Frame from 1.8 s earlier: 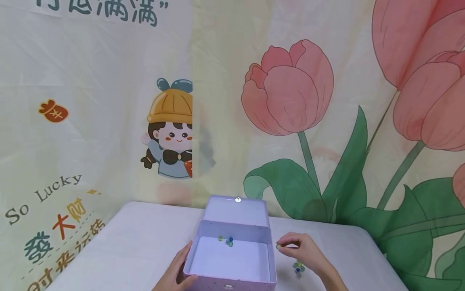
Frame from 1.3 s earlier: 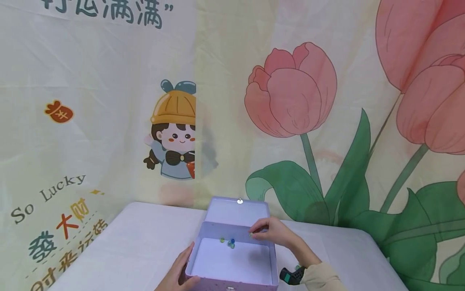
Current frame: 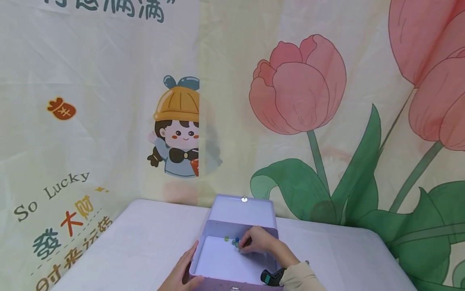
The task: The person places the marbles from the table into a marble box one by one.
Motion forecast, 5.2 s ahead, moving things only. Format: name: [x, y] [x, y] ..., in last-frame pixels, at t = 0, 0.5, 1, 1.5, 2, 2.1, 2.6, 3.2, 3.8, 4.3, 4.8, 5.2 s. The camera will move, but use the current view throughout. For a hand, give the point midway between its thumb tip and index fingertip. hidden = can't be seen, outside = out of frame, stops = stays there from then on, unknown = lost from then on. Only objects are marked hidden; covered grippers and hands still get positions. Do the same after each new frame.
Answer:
blue-green glass marble: hidden hidden hidden hidden hidden hidden [310, 273] [310, 273] [309, 267] [297, 258] [272, 242] [248, 236]
right hand: [229, 248] [229, 248] [235, 239] [285, 249] [293, 263] [294, 264] [296, 268] [295, 269] [293, 262] [281, 253] [259, 238] [237, 234]

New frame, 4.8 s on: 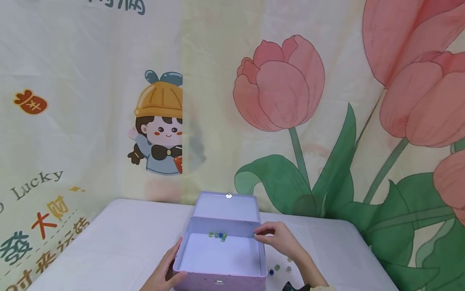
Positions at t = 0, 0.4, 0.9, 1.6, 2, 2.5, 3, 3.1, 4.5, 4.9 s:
blue-green glass marble: [255, 235] [232, 231] [225, 237] [227, 246] [228, 247] [222, 239] stops
right hand: [242, 233] [221, 230] [215, 236] [217, 244] [217, 244] [237, 225] [274, 248] [276, 253] [273, 265] [272, 263]

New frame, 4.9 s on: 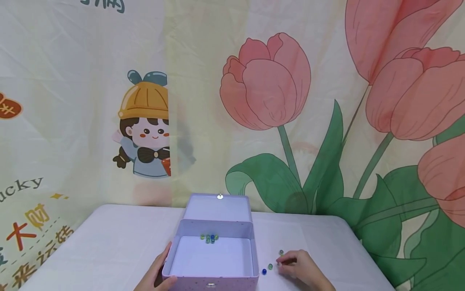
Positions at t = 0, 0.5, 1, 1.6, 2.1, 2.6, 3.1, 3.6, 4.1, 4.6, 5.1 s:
clear glass marble: [279, 264] [276, 260] [273, 260] [271, 247] [234, 231] [215, 238] [217, 245] [218, 247] [217, 241] stops
right hand: [264, 262] [261, 258] [259, 257] [256, 244] [220, 231] [203, 236] [207, 243] [207, 245] [217, 230] [262, 243] [267, 251]

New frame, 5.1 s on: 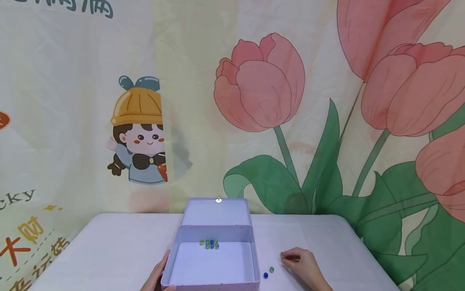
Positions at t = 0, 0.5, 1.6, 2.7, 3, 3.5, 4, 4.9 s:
yellow-green glass marble: [283, 259] [282, 259] [244, 234] [214, 246] [217, 252] [209, 251] stops
right hand: [268, 254] [267, 256] [231, 231] [205, 246] [206, 249] [208, 248] [250, 230] [269, 251]

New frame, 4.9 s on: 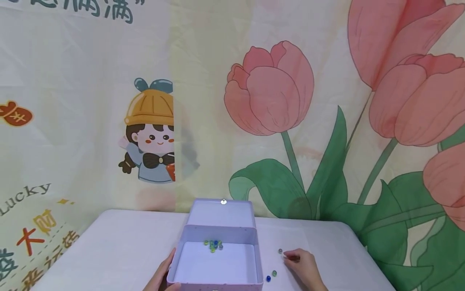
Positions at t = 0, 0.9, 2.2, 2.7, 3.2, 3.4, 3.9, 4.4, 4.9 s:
gray glass marble: [280, 251] [271, 234] [277, 252] [275, 255] [257, 247] [246, 246] [228, 239] [218, 244] [223, 252]
right hand: [272, 254] [257, 229] [264, 249] [261, 248] [245, 241] [235, 239] [218, 238] [211, 243] [214, 250]

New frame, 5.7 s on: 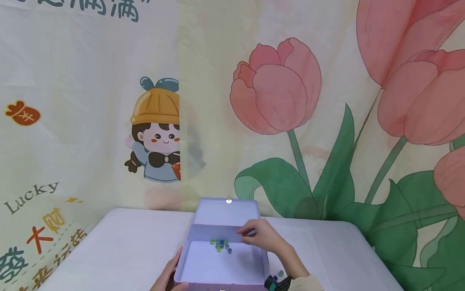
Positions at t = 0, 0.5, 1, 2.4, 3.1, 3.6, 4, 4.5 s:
green glass marble: [280, 273] [280, 273] [279, 270] [280, 271] [280, 258] [276, 254] [255, 241] [225, 241]
right hand: [228, 236] [265, 254] [266, 268] [265, 267] [266, 255] [260, 251] [241, 239] [214, 240]

